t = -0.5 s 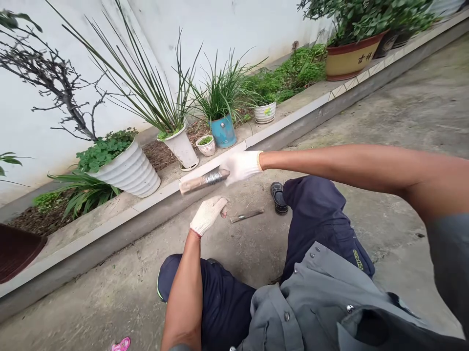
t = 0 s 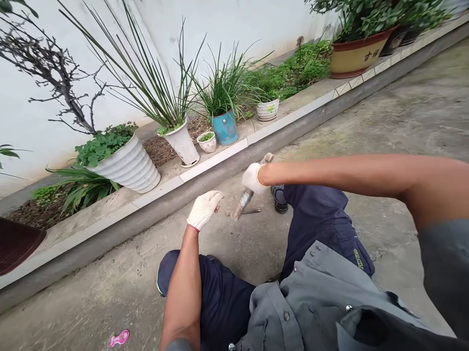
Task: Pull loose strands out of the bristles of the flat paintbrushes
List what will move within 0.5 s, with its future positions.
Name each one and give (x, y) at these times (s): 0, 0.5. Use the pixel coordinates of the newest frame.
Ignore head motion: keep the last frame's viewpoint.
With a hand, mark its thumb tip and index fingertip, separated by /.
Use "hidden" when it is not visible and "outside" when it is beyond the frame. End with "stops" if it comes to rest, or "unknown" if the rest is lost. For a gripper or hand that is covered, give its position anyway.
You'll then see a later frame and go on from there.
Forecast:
flat paintbrush with shiny metal band: (247, 196) (214, 173)
right hand: (259, 192)/(257, 190) (233, 178)/(233, 173)

